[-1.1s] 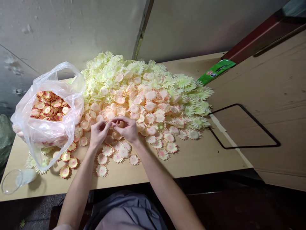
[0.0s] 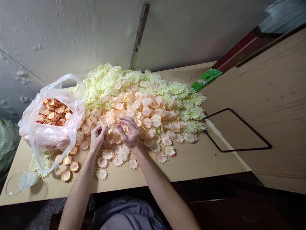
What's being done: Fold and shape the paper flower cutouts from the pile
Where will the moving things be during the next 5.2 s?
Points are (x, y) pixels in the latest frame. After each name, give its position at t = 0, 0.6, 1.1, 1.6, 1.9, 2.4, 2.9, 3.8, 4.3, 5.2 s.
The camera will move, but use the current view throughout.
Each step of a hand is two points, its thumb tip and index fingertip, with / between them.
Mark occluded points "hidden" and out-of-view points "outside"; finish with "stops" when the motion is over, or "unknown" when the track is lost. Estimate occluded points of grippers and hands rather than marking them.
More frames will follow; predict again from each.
pale pink paper flower cutout: (105, 127) (109, 128) (106, 127) (110, 128) (112, 129) (108, 127) (109, 126) (106, 128) (110, 130) (108, 128)
left hand: (107, 126)/(104, 134) (112, 129)/(108, 133) (109, 128)/(103, 136) (113, 129)/(107, 133) (114, 130)/(108, 135) (110, 129)/(108, 132) (111, 129)/(109, 130) (107, 128)/(103, 136) (113, 131)/(106, 135) (110, 128)/(106, 136)
right hand: (117, 126)/(117, 123) (112, 129)/(111, 124) (109, 133)/(109, 123) (112, 128)/(115, 124) (115, 126)/(118, 126) (119, 124)/(120, 120) (113, 128)/(113, 124) (110, 133)/(110, 125) (112, 130)/(113, 128) (113, 132)/(113, 128)

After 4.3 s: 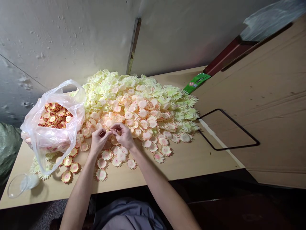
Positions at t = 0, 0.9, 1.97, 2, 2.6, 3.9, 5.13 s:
pale pink paper flower cutout: (109, 131) (107, 129) (124, 119) (124, 119) hidden hidden hidden
red-edged paper flower stack: (66, 176) (66, 176) (66, 176) (66, 176) (66, 176) (90, 148) (103, 126)
left hand: (111, 132)/(106, 137) (108, 129)/(105, 137) (109, 131)/(107, 134) (109, 130)/(107, 133) (106, 140)/(105, 132) (87, 156)/(91, 151) (103, 129)/(103, 122)
right hand: (111, 131)/(112, 129) (112, 133)/(111, 130) (125, 122)/(126, 120) (124, 122)/(125, 119) (124, 128)/(121, 121) (112, 135)/(108, 136) (114, 124)/(111, 127)

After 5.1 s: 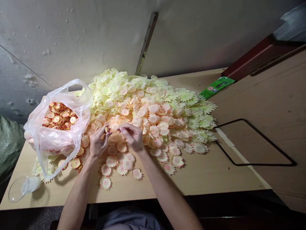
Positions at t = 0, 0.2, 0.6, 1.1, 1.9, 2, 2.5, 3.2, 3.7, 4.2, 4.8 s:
right hand: (122, 129)/(118, 131) (121, 130)/(118, 132) (113, 137)/(111, 126) (116, 132)/(112, 129) (115, 131)/(111, 128) (116, 130)/(112, 126) (115, 133)/(113, 129) (114, 132)/(114, 124) (113, 132)/(111, 125) (113, 132)/(112, 129) (115, 130)/(111, 126)

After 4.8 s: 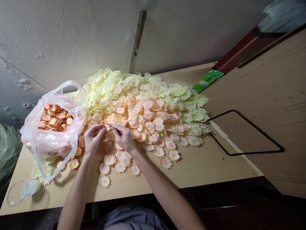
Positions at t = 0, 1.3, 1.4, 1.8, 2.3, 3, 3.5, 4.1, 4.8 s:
right hand: (111, 129)/(107, 125) (111, 130)/(109, 132) stops

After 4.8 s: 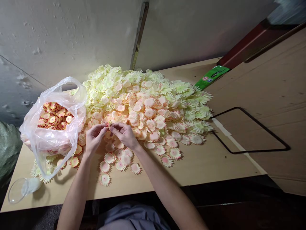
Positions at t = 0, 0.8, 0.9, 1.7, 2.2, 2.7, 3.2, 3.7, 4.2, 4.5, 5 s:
left hand: (107, 129)/(107, 127) (105, 128)/(104, 128) (105, 128)/(105, 128) (108, 129)/(106, 128) (104, 128)/(102, 129) (104, 129)/(101, 128) (103, 128)/(102, 125) (105, 129)/(104, 129) (105, 129)/(105, 129) (108, 130)/(105, 128) (108, 130)/(106, 132)
right hand: (110, 129)/(109, 129) (111, 128)/(109, 129) (111, 128)/(109, 129) (110, 129)/(109, 132) (110, 130)/(111, 133) (113, 131)/(114, 134) (111, 129)/(111, 132) (108, 133)/(110, 130) (112, 129)/(110, 130) (112, 128)/(109, 130) (116, 126)/(112, 128)

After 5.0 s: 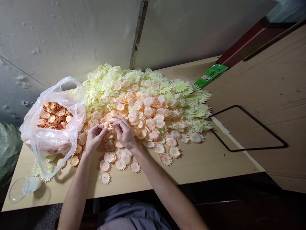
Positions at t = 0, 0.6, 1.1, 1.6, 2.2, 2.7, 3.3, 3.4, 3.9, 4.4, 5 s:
red-edged paper flower stack: (108, 126) (110, 127) (107, 129) (101, 132) (106, 130) (106, 130) (110, 128) (109, 129) stops
right hand: (115, 125)/(111, 127) (121, 118)/(118, 122) (119, 119)/(117, 123) (120, 121)/(117, 123) (106, 135)/(108, 130) (108, 132)/(111, 134) (112, 129)/(112, 130) (111, 130)/(111, 130) (108, 135)/(109, 132) stops

